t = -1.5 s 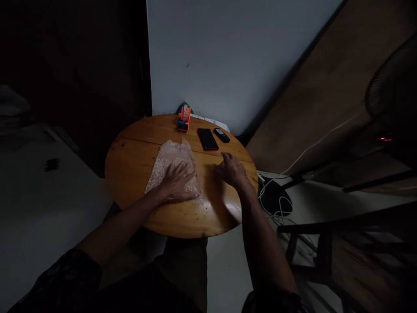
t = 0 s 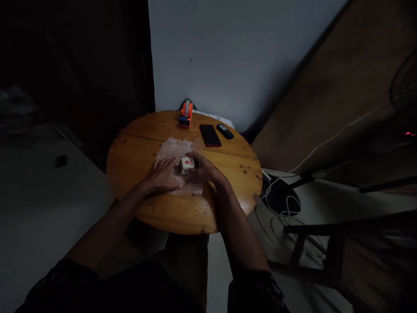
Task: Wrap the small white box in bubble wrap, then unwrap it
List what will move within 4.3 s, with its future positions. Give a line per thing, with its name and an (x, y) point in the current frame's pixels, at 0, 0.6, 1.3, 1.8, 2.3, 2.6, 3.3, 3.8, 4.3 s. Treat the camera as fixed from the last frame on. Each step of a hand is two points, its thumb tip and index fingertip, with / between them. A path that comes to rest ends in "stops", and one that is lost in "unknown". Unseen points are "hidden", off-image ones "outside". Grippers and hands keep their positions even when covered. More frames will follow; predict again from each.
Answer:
bubble wrap sheet: (179, 167) (179, 167) (179, 167) (179, 167) (179, 166) (184, 158) stops
left hand: (180, 184)/(179, 158) (182, 185)/(178, 155) (181, 185)/(178, 155) (164, 184)/(171, 167) (167, 187)/(170, 191) (173, 162)/(174, 163) (183, 160)/(179, 159) (182, 163)/(178, 164) (182, 163)/(180, 160)
right hand: (188, 172)/(185, 159) (184, 172)/(185, 162) (182, 174)/(184, 162) (183, 173)/(182, 159) (183, 172)/(183, 158) (196, 154)/(191, 150) (190, 160)/(194, 162) (191, 164)/(193, 165) (192, 159)/(193, 158)

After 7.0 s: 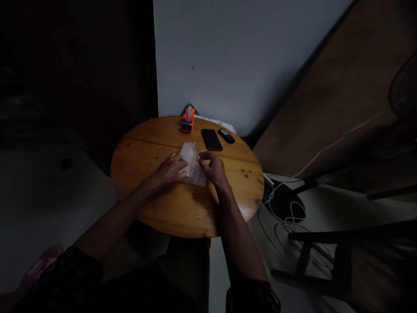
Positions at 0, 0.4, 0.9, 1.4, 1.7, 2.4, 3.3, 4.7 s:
bubble wrap sheet: (192, 164) (191, 165) (192, 165) (188, 163) (185, 156) (185, 158) (188, 163) (185, 163)
left hand: (184, 171)/(187, 170) (183, 171)/(185, 171) (184, 172)/(186, 171) (185, 172)/(186, 170) (186, 173)/(188, 170) (183, 175)/(187, 161) (184, 175)/(188, 156) (183, 173)/(180, 160)
right hand: (200, 160)/(197, 155) (200, 172)/(210, 163) (197, 171)/(209, 160) (195, 169)/(199, 158) (185, 166)/(190, 157) (184, 178)/(183, 157) (201, 153)/(204, 146) (185, 159)/(191, 160)

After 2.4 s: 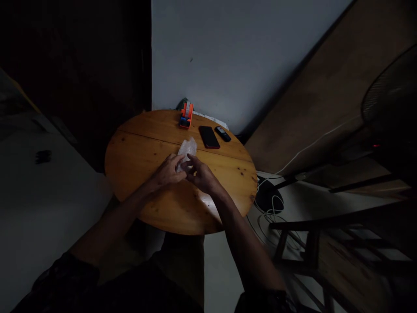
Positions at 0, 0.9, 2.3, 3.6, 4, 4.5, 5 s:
bubble wrap sheet: (186, 155) (188, 161) (187, 160) (181, 173) (182, 176) (186, 172) (187, 171)
left hand: (184, 172)/(187, 158) (184, 172)/(188, 153) (184, 170)/(180, 157) (179, 173)/(185, 165) (175, 178)/(187, 166) (188, 172)/(187, 168) (188, 167)/(186, 163)
right hand: (186, 175)/(183, 154) (201, 151)/(204, 143) (188, 157)/(193, 157) (190, 176)/(185, 173) (189, 180)/(183, 175) (189, 168)/(188, 169) (186, 172)/(189, 167)

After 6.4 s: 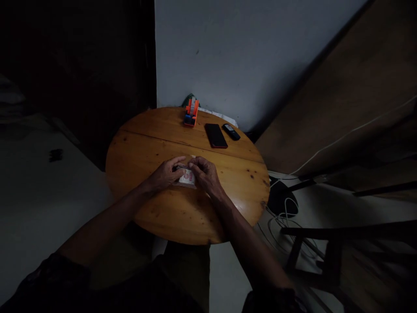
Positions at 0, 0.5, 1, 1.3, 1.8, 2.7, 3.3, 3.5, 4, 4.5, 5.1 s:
left hand: (187, 171)/(187, 157) (185, 169)/(185, 156) (185, 169)/(186, 160) (185, 170)/(184, 166) (185, 172)/(184, 168) (185, 174)/(186, 159) (186, 174)/(187, 154) (184, 173)/(184, 153) (176, 163)/(177, 157) (180, 169)/(181, 168) (178, 166)/(178, 165)

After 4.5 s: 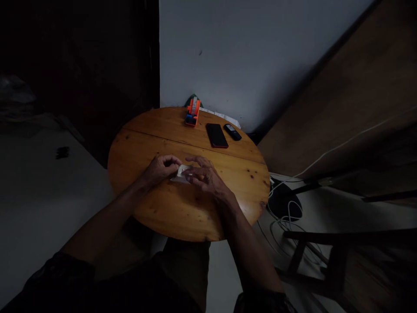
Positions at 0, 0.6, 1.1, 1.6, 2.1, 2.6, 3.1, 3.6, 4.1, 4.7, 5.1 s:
left hand: (179, 167)/(181, 166) (178, 164)/(178, 163) (175, 163)/(175, 165) (181, 169)/(180, 164) (181, 170)/(180, 165) (182, 170)/(181, 166) (180, 170)/(186, 169) (181, 170)/(185, 168) (173, 161)/(173, 160) (177, 165)/(175, 167) (181, 170)/(177, 171)
right hand: (187, 179)/(182, 175) (201, 163)/(200, 164) (197, 165)/(198, 166) (196, 156)/(199, 165) (188, 154)/(189, 157) (186, 173)/(181, 174) (188, 183)/(181, 174) (200, 179)/(196, 176) (206, 177)/(202, 174) (195, 181)/(195, 175) (188, 182)/(188, 172)

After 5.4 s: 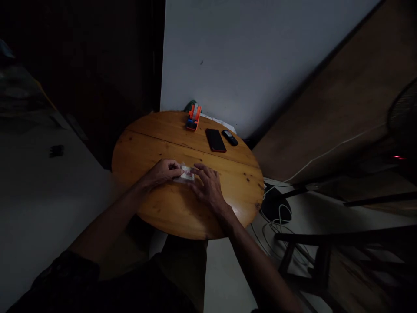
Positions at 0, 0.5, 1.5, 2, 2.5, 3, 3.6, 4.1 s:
bubble wrap sheet: (186, 175) (185, 174) (191, 162) (193, 160) (191, 163) (197, 163) (195, 166) (187, 162)
left hand: (184, 172)/(179, 174) (184, 172)/(180, 174) (185, 169)/(180, 174) (182, 166)/(184, 162) (184, 170)/(187, 159) (181, 165)/(183, 161) (189, 168)/(188, 158) (166, 157)/(165, 150)
right hand: (189, 182)/(189, 173) (191, 175)/(188, 176) (203, 135)/(200, 137) (204, 125)/(203, 130) (200, 146)/(202, 151) (211, 164)/(208, 167) (211, 169)/(211, 163) (211, 169)/(212, 162)

